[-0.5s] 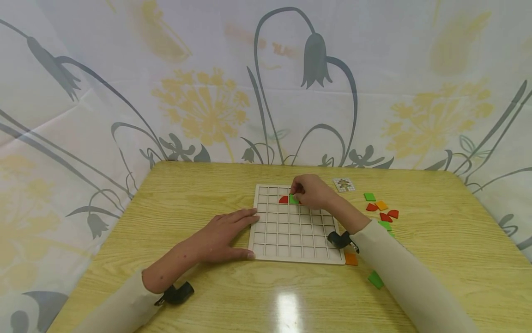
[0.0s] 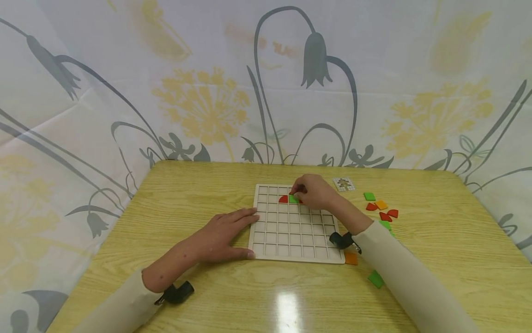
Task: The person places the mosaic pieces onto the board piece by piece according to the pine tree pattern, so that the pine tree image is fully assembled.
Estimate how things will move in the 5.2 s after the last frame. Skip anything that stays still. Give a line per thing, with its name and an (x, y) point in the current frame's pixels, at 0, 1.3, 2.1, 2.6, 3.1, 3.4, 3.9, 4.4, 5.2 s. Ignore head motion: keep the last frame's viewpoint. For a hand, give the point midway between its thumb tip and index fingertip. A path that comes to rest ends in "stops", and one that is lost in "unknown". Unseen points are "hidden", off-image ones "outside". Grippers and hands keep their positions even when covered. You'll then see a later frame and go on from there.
red quarter-circle tile: hidden hidden (363, 229) (362, 228) (363, 224) (360, 223) (348, 214) (334, 209) (317, 208)
right hand: (295, 195) (340, 211) (363, 225) (362, 227) (362, 225) (360, 223) (348, 212) (334, 206) (318, 204)

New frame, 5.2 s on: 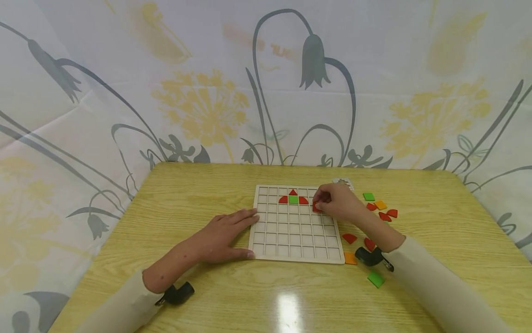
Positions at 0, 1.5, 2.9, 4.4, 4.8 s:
red quarter-circle tile: (385, 217) (385, 217) (384, 216) (376, 214) (359, 209)
right hand: (317, 205) (320, 206) (382, 210) (374, 215) (359, 210)

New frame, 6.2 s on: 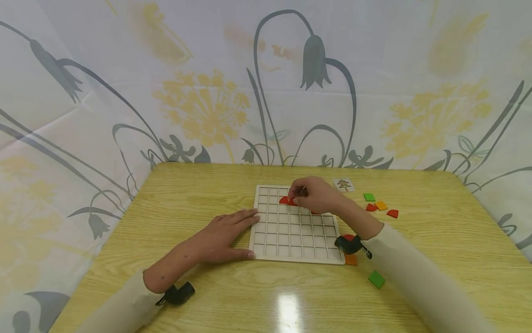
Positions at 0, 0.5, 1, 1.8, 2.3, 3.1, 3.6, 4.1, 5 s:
red quarter-circle tile: (292, 203) (276, 207) stops
right hand: (294, 200) (279, 203) (275, 205) (290, 196) (311, 205) (353, 217) (368, 231) (367, 235) (372, 236)

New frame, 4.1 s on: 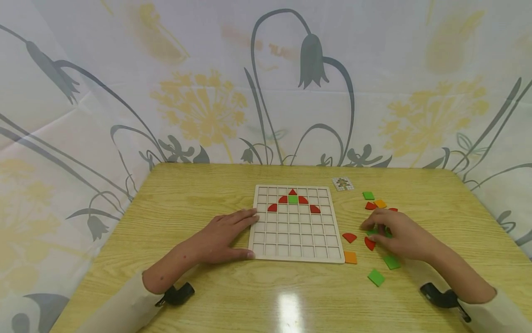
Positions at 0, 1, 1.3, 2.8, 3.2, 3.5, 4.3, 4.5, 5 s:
green square tile: (372, 234) (375, 235) (376, 234) (321, 211) (301, 208) (293, 206) (283, 207) stops
right hand: (366, 234) (371, 235) (371, 234) (322, 210) (302, 205) (295, 203) (285, 204) (285, 205) (289, 203)

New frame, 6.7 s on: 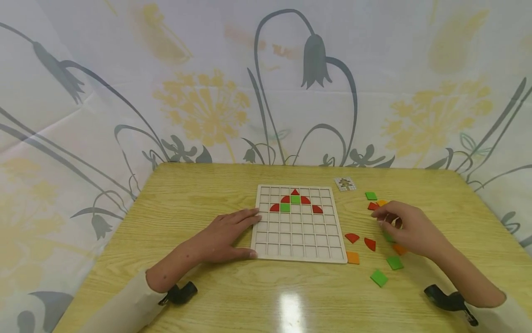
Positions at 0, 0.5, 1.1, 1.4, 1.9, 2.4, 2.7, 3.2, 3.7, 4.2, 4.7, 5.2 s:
green square tile: (389, 238) (389, 238) (391, 235) (390, 235) (391, 236) (387, 238) (381, 233) (363, 222) (348, 215) (333, 211) (322, 206) (312, 205)
right hand: (376, 220) (387, 235) (388, 235) (388, 234) (386, 235) (383, 237) (380, 232) (366, 223) (351, 214) (337, 209) (325, 204) (315, 202)

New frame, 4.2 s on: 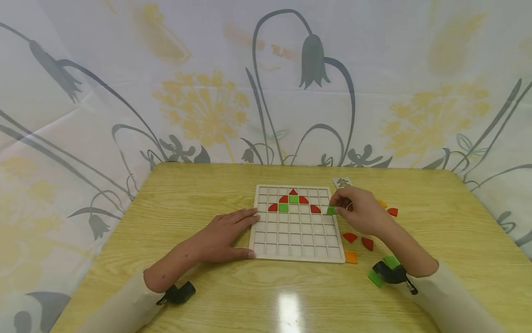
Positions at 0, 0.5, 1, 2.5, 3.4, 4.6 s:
green square tile: (331, 211) (320, 206) (310, 204) (305, 208) stops
right hand: (335, 209) (323, 203) (313, 202) (308, 204) (333, 211) (349, 253)

